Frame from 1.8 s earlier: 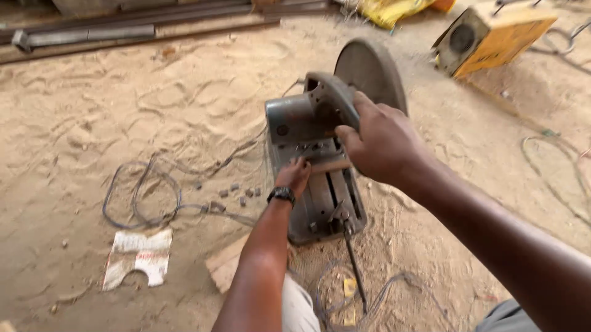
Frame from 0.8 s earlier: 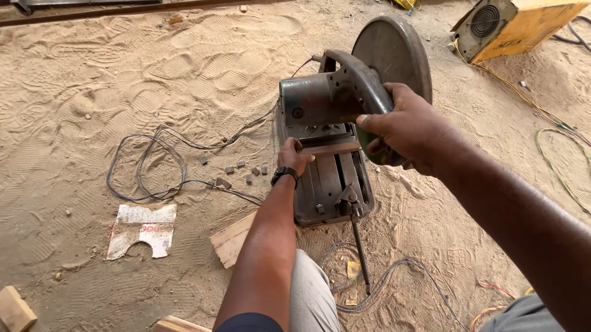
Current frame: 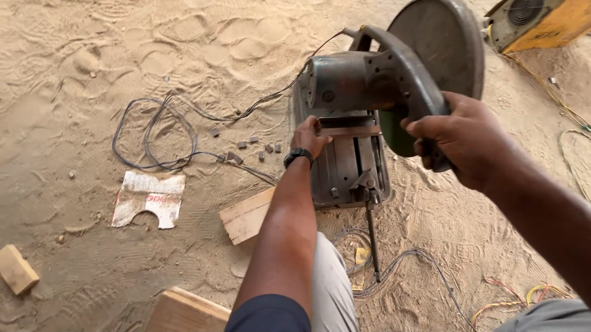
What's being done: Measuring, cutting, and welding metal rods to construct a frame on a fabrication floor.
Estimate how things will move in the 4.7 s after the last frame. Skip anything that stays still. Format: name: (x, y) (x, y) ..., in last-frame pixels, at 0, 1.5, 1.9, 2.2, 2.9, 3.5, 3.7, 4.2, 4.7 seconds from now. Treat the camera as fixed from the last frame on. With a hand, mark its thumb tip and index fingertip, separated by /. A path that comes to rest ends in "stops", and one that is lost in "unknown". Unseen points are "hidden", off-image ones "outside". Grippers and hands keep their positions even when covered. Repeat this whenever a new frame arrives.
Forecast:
abrasive chop saw: (374, 92) (377, 88) (368, 93) (365, 95) (362, 92) stops
right hand: (412, 128)/(416, 110) (417, 122)/(420, 108) (411, 142)/(409, 133) (409, 141)/(405, 132) (407, 142)/(402, 131) (407, 143)/(403, 128) (407, 146)/(401, 130) stops

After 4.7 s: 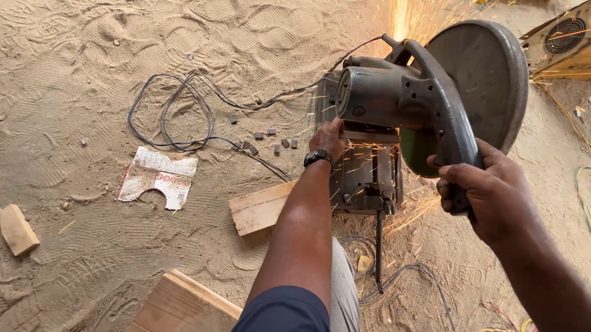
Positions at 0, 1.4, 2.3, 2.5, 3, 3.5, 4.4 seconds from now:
abrasive chop saw: (406, 107) (425, 58) (485, 61) (461, 56) stops
short steel angle bar: (368, 136) (366, 137) (416, 169) (415, 159) (416, 155) stops
left hand: (350, 144)/(341, 128) (355, 139)/(351, 137) outside outside outside outside (519, 1)/outside
right hand: (446, 170)/(439, 156) outside (410, 168)/(400, 178) (408, 159)/(402, 170) (410, 154)/(400, 164) stops

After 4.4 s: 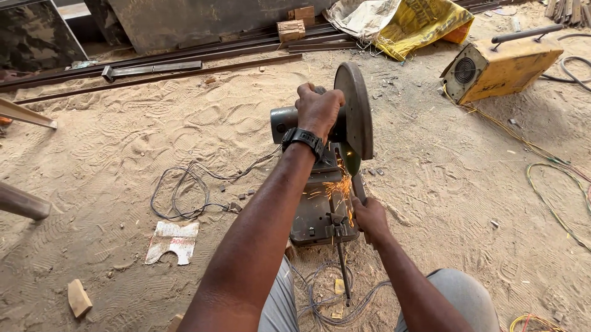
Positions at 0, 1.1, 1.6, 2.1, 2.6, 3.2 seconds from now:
short steel angle bar: (360, 196) (362, 197) (364, 197) (374, 197) (364, 206) (356, 205)
right hand: (354, 200)/(354, 211) (354, 199)/(355, 211) (357, 200)/(360, 209) (363, 199)/(367, 206) (355, 202)/(358, 207) (344, 201)/(348, 206)

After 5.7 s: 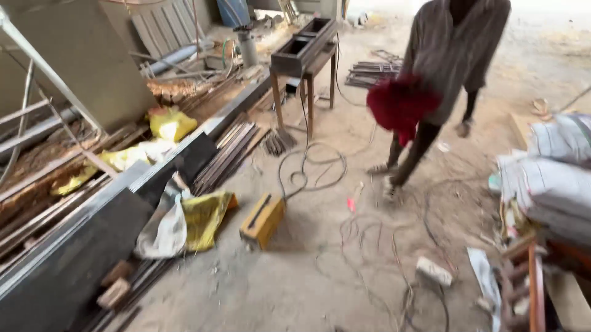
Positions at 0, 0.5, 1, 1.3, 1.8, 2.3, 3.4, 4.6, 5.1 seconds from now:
short steel angle bar: hidden hidden (369, 138) (341, 88) (341, 41) (310, 18) (292, 34) stops
tape measure: hidden hidden hidden hidden (319, 16) (319, 16) (323, 21) outside outside

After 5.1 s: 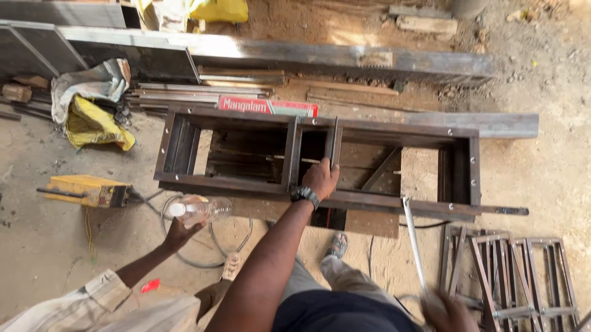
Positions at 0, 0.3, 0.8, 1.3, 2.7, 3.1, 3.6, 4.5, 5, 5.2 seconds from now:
short steel angle bar: (333, 152) (335, 152) (334, 152) (337, 149) (339, 146) stops
tape measure: (431, 302) (459, 256) (505, 181) (477, 136) (473, 132) (475, 131) (482, 158) (476, 163) stops

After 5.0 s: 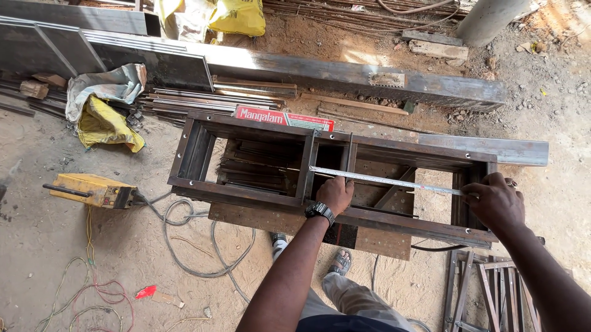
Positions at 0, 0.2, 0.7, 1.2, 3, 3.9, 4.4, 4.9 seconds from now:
short steel angle bar: (349, 164) (349, 165) (346, 164) (347, 166) hidden (328, 144) (331, 148) (333, 151)
tape measure: (489, 196) (489, 196) (442, 253) (385, 241) hidden (369, 228) stops
left hand: (353, 182)/(343, 186) (352, 182)/(342, 186) (350, 178)/(342, 184) (350, 178)/(341, 183) (238, 158)/(234, 165) (330, 156)/(322, 164) stops
right hand: (465, 198)/(465, 191) (464, 198)/(464, 191) (432, 256)/(431, 246) (380, 242)/(391, 231) unknown

